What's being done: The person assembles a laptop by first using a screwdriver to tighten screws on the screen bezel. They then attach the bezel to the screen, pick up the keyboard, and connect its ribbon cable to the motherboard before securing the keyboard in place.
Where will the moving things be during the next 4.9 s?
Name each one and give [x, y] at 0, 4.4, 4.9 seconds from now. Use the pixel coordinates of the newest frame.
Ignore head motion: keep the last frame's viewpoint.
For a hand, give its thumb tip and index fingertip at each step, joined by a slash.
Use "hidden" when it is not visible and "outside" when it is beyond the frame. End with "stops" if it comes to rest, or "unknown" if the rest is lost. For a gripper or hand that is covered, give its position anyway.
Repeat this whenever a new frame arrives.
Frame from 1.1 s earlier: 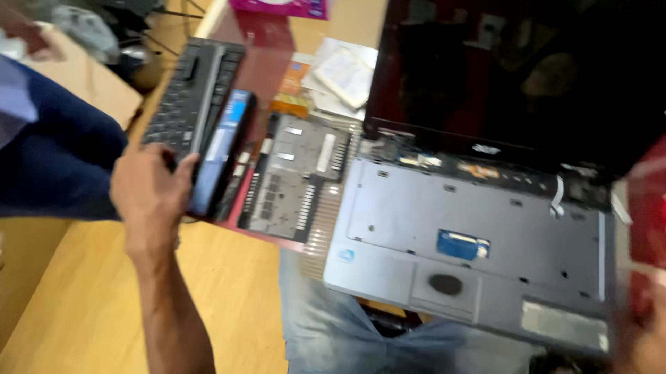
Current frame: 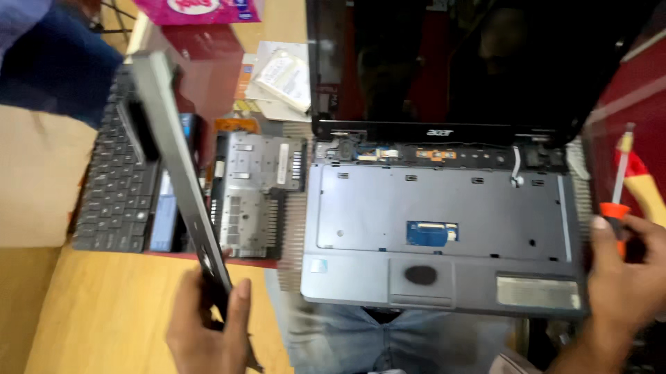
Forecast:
long grey plastic cover strip: [190, 203] [72, 222] [72, 222]
left hand: [243, 286]/[230, 262] [237, 136]/[233, 137] [230, 139]/[239, 132]

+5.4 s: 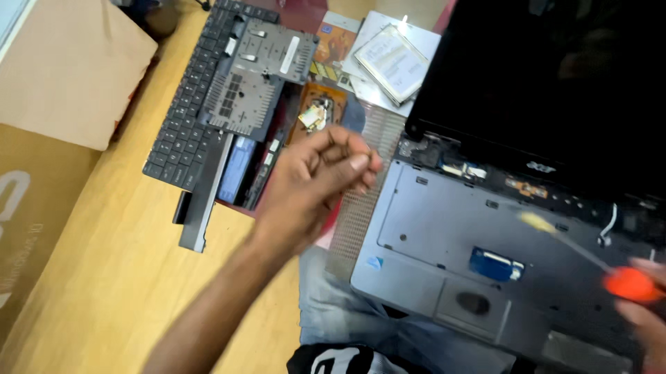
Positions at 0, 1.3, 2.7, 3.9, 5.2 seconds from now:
orange and black screwdriver: [628, 284] outside outside outside hidden
left hand: [364, 173]/[365, 163] [530, 245]/[535, 196] [605, 282]/[646, 237] outside [312, 136]/[314, 129]
right hand: [601, 307]/[619, 274] outside outside outside unknown

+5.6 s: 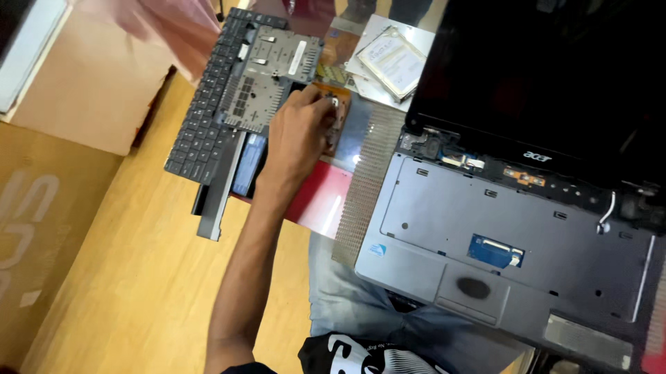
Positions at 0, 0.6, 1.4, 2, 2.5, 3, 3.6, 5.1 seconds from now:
orange and black screwdriver: hidden [618, 275] [575, 258] [571, 213] [616, 194] [593, 207] [555, 206] [495, 125]
left hand: [331, 123]/[330, 125] [422, 198]/[412, 182] [438, 226]/[432, 214] [445, 200]/[451, 180] [459, 185]/[462, 166] [425, 152]/[433, 139] [402, 146]/[406, 136] [400, 191]/[420, 161]

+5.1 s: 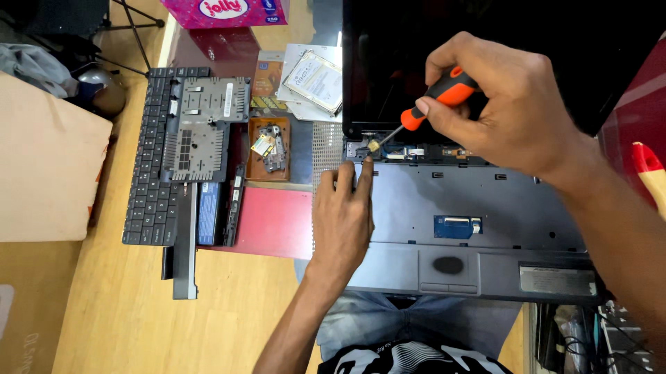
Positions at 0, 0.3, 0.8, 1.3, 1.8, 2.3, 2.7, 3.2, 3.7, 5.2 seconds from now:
orange and black screwdriver: [415, 116] [386, 132] [358, 104] [373, 120] [373, 116] [376, 117] [373, 108] [511, 136] outside [622, 165]
left hand: [360, 195]/[368, 163] [358, 170]/[363, 152] [379, 137]/[371, 137] [390, 140]/[372, 150] [390, 137]/[373, 155] [391, 141]/[381, 144] [379, 156]/[377, 140] outside unknown
right hand: [421, 107]/[433, 94] [388, 142]/[392, 125] [376, 118]/[363, 79] [384, 115]/[385, 100] [370, 97]/[422, 73] [364, 98]/[398, 75] [356, 142]/[381, 116] [522, 169]/[486, 146] [655, 203]/outside [571, 155]/[556, 141]

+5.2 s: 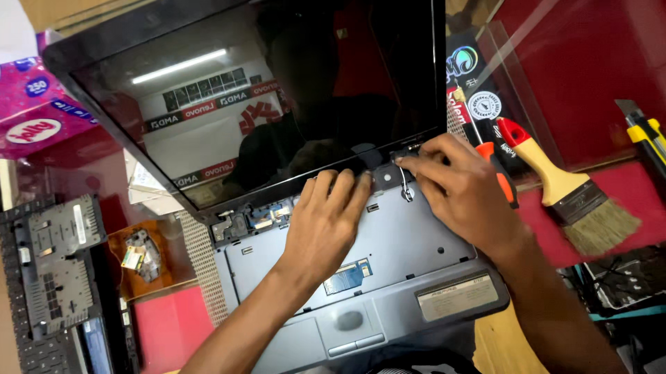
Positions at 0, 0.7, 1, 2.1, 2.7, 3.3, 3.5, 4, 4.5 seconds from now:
left hand: [355, 199]/[364, 179] [365, 186]/[375, 172] [361, 187]/[372, 171] [363, 193]/[375, 173] [356, 201]/[371, 175] [365, 211]/[369, 172] [360, 208]/[373, 183] [333, 200]/[343, 190] [329, 206]/[340, 195]
right hand: [421, 171]/[399, 165] [425, 168]/[398, 164] [421, 167]/[397, 164] [416, 173]/[394, 171] [412, 177]/[383, 174] [399, 185]/[381, 174] [402, 182]/[391, 178] [394, 182]/[385, 183] [390, 188]/[373, 185]

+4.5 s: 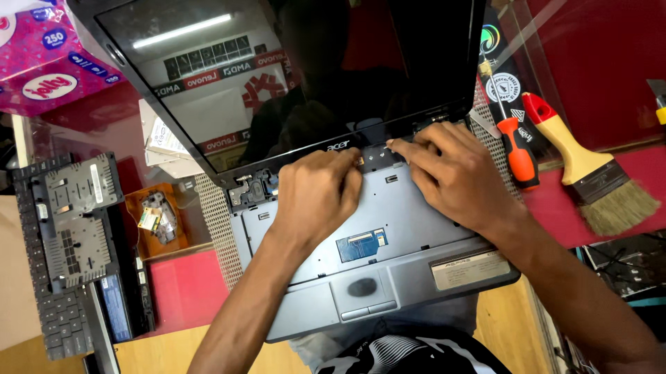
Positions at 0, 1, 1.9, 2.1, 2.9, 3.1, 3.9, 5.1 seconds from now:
left hand: [351, 172]/[361, 162] [348, 176]/[358, 168] [333, 179]/[342, 171] [327, 181]/[338, 175] [310, 185]/[321, 174] [304, 185]/[316, 176] [309, 184]/[322, 172] [290, 184]/[302, 181]
right hand: [413, 157]/[396, 153] [411, 161]/[379, 155] [399, 166]/[368, 159] [396, 164]/[362, 159] [386, 176]/[358, 166] [378, 172]/[354, 167] [374, 174]/[342, 166] [352, 184]/[333, 175]

